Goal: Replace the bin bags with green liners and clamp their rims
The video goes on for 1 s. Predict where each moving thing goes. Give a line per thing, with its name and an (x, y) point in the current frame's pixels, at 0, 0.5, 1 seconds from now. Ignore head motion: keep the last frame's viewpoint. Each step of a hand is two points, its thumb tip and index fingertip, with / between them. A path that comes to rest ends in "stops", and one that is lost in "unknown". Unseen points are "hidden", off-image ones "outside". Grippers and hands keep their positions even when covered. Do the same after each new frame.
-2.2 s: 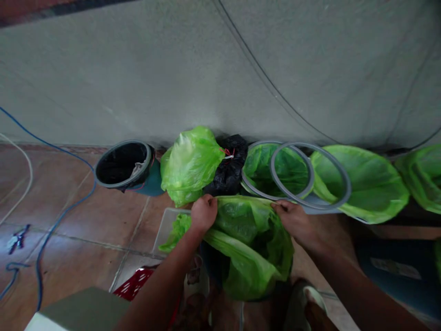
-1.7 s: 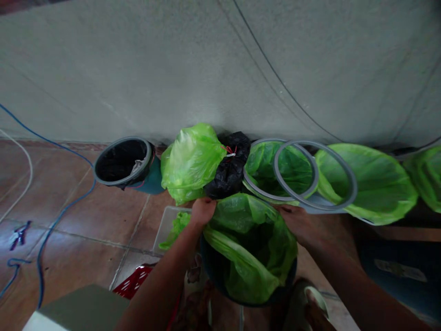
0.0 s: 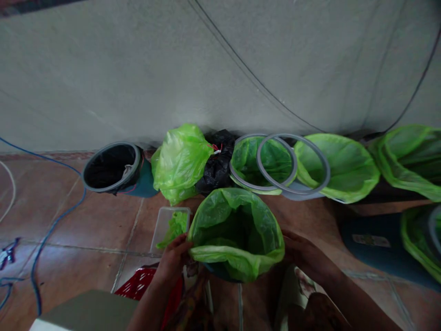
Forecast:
right hand: (280, 238)/(270, 232) (283, 238)/(272, 239) (279, 253)/(278, 240)

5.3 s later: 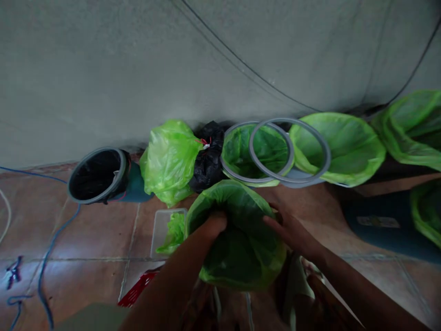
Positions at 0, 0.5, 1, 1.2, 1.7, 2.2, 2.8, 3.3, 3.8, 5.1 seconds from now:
dark teal round bin: (238, 240) (232, 236) (230, 236) (231, 236) (229, 235) (230, 234) (232, 237) (235, 240) (237, 239) (239, 240)
right hand: (266, 216)/(265, 205) (280, 240)/(270, 236) (279, 239)/(270, 235) (285, 242)/(273, 237) (281, 250)/(269, 239) (273, 235)/(270, 230) (267, 206)/(266, 211) (275, 196)/(270, 193) (263, 211)/(257, 210) (256, 188)/(253, 183)

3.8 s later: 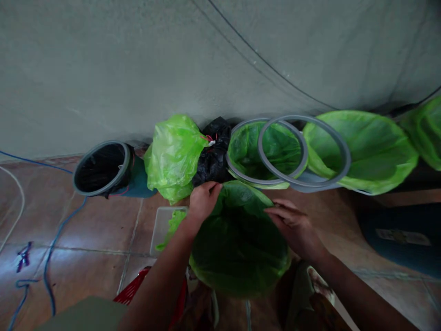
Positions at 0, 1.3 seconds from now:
left hand: (220, 185)/(221, 188) (230, 191)/(231, 188)
right hand: (270, 214)/(263, 213) (265, 189)/(260, 183)

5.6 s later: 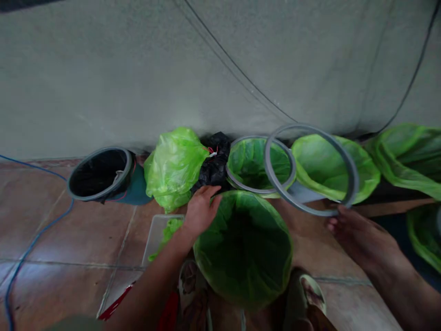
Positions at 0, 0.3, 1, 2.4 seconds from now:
grey plastic rim ring: (311, 170) (313, 186) (249, 250) (246, 246)
left hand: (221, 195)/(222, 187) (246, 189)/(238, 192) (197, 197)/(198, 197) (205, 213)/(202, 215)
right hand: (334, 208)/(337, 210) (339, 228)/(340, 235) (297, 249)/(296, 265) (284, 251)/(287, 257)

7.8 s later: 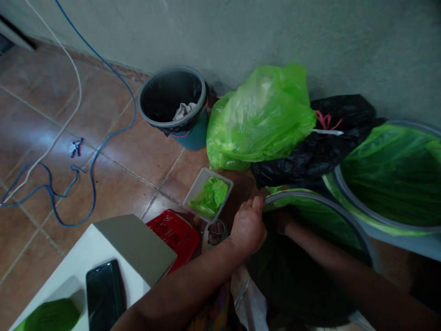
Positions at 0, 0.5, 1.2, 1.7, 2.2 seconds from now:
green bin liner: hidden hidden (299, 254) (299, 254) (309, 282)
dark teal round bin: (307, 262) (310, 262) (299, 259) (292, 253) (297, 277)
grey plastic rim ring: (310, 259) (313, 259) (302, 256) (293, 250) (299, 274)
left hand: (257, 222)/(266, 205) (257, 222)/(265, 205) (253, 218)/(262, 203) (266, 209)/(260, 194) (249, 227)/(242, 226)

